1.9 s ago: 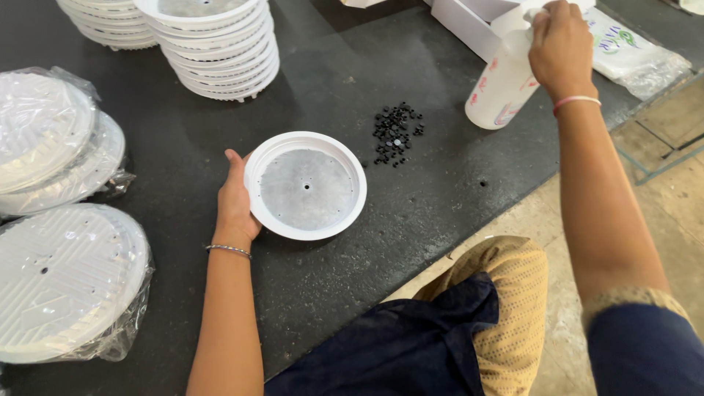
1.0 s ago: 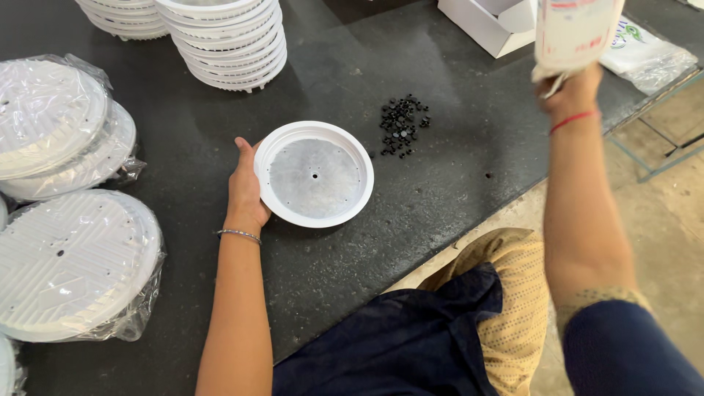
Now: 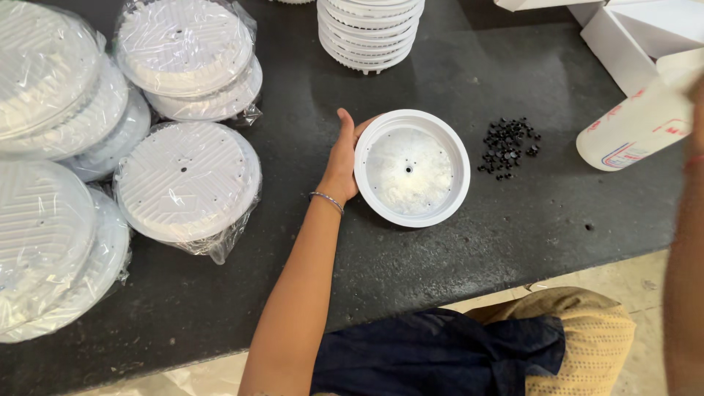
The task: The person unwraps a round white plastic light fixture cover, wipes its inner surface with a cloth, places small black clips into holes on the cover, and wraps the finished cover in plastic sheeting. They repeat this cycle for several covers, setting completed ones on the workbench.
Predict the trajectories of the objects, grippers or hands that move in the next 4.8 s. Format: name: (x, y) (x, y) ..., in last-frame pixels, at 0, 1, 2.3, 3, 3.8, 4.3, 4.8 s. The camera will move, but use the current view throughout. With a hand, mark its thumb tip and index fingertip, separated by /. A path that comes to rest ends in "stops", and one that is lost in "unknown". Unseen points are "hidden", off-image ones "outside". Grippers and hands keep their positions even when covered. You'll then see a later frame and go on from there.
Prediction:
round white plastic light fixture cover: (411, 168) (416, 169) (410, 165) (409, 167) (406, 166) (402, 168) (397, 170)
crumpled off-white cloth: hidden (381, 117) (373, 211) (462, 166) (424, 215) (429, 242) (582, 151)
left hand: (339, 110)/(385, 119) (335, 110)/(389, 120) (311, 111)/(387, 117) (378, 136)/(385, 118) (374, 134)/(380, 114) (345, 116)/(378, 116) (360, 139)/(366, 109)
right hand: outside/(687, 44) (386, 128)/(377, 108) (411, 229)/(378, 219) (477, 180)/(458, 163) (432, 238)/(419, 218) (431, 231)/(427, 211) (584, 154)/(594, 137)

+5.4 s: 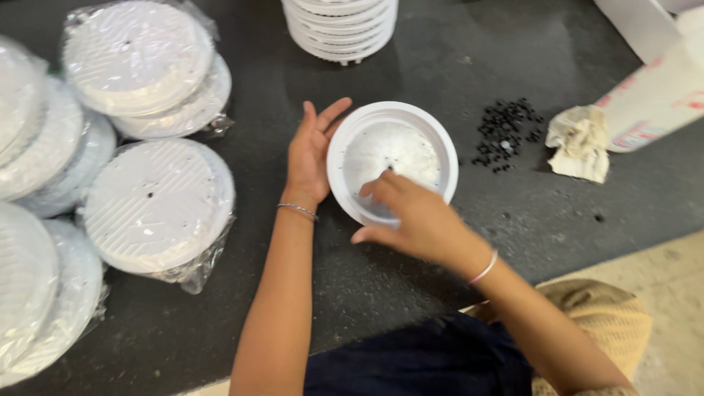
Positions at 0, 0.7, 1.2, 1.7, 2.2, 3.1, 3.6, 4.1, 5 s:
round white plastic light fixture cover: (392, 165) (416, 110) (375, 130) (402, 113) (395, 107) (358, 132) (351, 136) (340, 134) (359, 112)
left hand: (305, 103)/(351, 100) (299, 97)/(344, 89) (275, 112)/(325, 98) (267, 106)/(328, 69) (264, 106)/(333, 67) (247, 116)/(308, 109) (247, 113)/(297, 104) (242, 110)/(290, 97) (243, 108)/(298, 86)
right hand: (362, 240)/(369, 196) (483, 107)/(467, 108) (458, 112)/(438, 111) (452, 119)/(438, 98) (448, 118)/(428, 103) (426, 125)/(401, 124) (415, 141)/(391, 132) (400, 165)/(381, 160) (424, 127)/(407, 120)

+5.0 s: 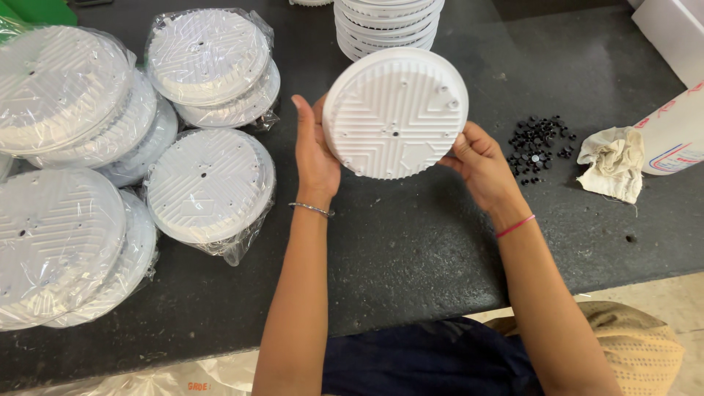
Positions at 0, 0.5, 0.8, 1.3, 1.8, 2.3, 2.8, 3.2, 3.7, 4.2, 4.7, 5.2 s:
round white plastic light fixture cover: (395, 116) (409, 130) (404, 168) (399, 177) (402, 176) (404, 176) (404, 175) (409, 174) (408, 175) (411, 173) stops
small black clip: hidden hidden hidden hidden hidden hidden hidden hidden hidden (424, 147) (414, 161) (414, 163)
left hand: (293, 103)/(342, 88) (323, 103)/(370, 87) (345, 117)/(372, 128) (349, 124)/(366, 136) (352, 122)/(368, 136) (351, 121)/(369, 135) (353, 121)/(371, 136) (356, 121)/(372, 134) (355, 120)/(372, 135) (360, 119)/(375, 143) (362, 116)/(374, 144) (362, 116)/(371, 147)
right hand: (456, 134)/(440, 126) (468, 130)/(458, 120) (461, 141)/(456, 133) (512, 124)/(511, 117) (516, 141)/(515, 132) (506, 147)/(508, 137) (506, 149)/(508, 136) (503, 143)/(503, 136) (502, 145)/(504, 134) (432, 154)/(427, 142) (421, 167)/(415, 156) (421, 166)/(416, 158)

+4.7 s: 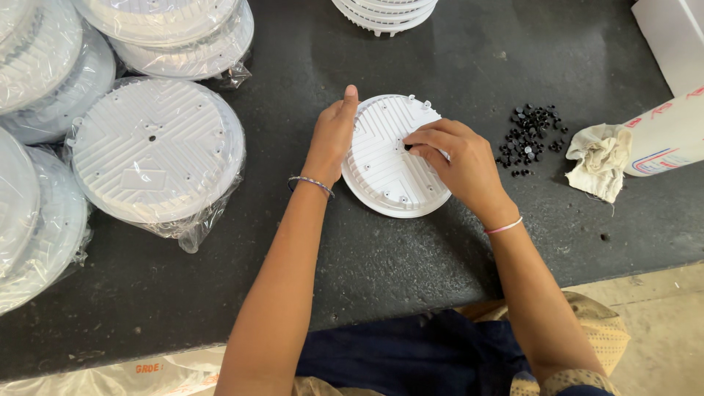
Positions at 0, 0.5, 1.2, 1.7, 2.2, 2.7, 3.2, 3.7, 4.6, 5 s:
round white plastic light fixture cover: (400, 155) (401, 155) (400, 155) (401, 157) (402, 155) (401, 155) (401, 155) (400, 157) (394, 147) (374, 110)
small black clip: (408, 146) (408, 147) (408, 148) (408, 149) (409, 147) hidden hidden hidden (399, 143) (380, 110)
left hand: (352, 87)/(361, 120) (351, 86)/(358, 123) (353, 86)/(360, 122) (352, 87)/(362, 122) (352, 85)/(360, 122) (353, 86)/(359, 123) (351, 87)/(355, 124) (352, 92)/(361, 120) (338, 101)/(354, 97) (297, 78)/(321, 65)
right hand: (414, 153)/(410, 140) (415, 152)/(410, 143) (415, 152)/(410, 143) (415, 153)/(409, 143) (415, 142)/(416, 118) (411, 149)/(414, 120) (410, 151)/(417, 119) (408, 152)/(418, 116) (468, 93)/(453, 96) (461, 92)/(417, 100)

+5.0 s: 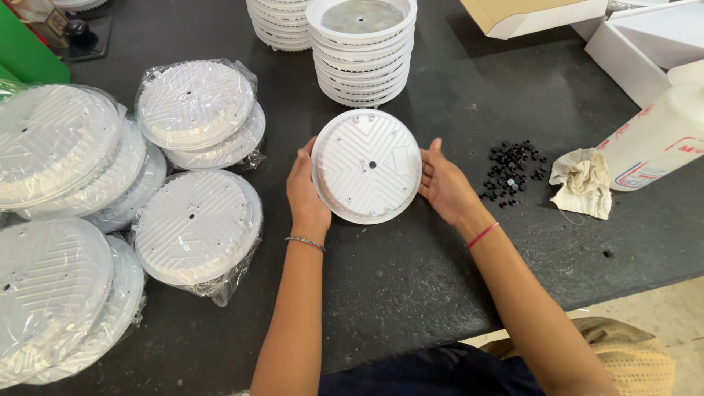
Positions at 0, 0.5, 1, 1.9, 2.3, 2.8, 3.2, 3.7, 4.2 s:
round white plastic light fixture cover: (367, 166) (385, 160) (385, 164) (387, 154) (393, 190) (389, 187) (390, 189) (393, 187) (397, 184)
small black clip: (373, 165) (390, 167) (394, 160) (392, 163) hidden hidden hidden hidden hidden
left hand: (301, 151)/(320, 138) (298, 146)/(344, 139) (292, 144)/(339, 121) (301, 145)/(335, 126) (295, 148)/(324, 125) (289, 143)/(348, 122) (313, 142)/(364, 147) (326, 142)/(367, 146) (336, 143)/(369, 146)
right hand: (436, 141)/(404, 153) (470, 130)/(425, 134) (468, 131)/(423, 139) (490, 124)/(435, 119) (487, 128)/(438, 117) (486, 124)/(423, 115) (485, 123)/(419, 114) (478, 129)/(424, 127) (482, 127)/(432, 126)

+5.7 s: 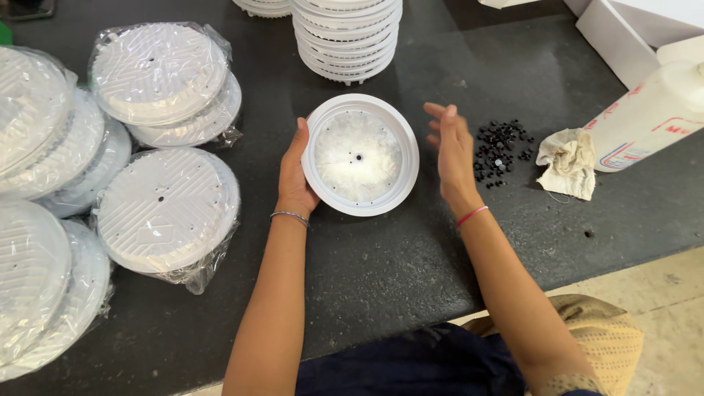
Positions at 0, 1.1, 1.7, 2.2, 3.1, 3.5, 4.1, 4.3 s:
left hand: (299, 122)/(325, 115) (272, 124)/(320, 114) (299, 119)/(329, 118) (297, 121)/(328, 120) (297, 117)/(327, 117) (294, 119)/(328, 118) stops
right hand: (451, 109)/(427, 107) (435, 115)/(392, 126) (431, 115)/(404, 117) (408, 131)/(420, 100) (406, 130)/(421, 96) (441, 121)/(456, 90) (425, 138)/(416, 127) (420, 140)/(411, 132)

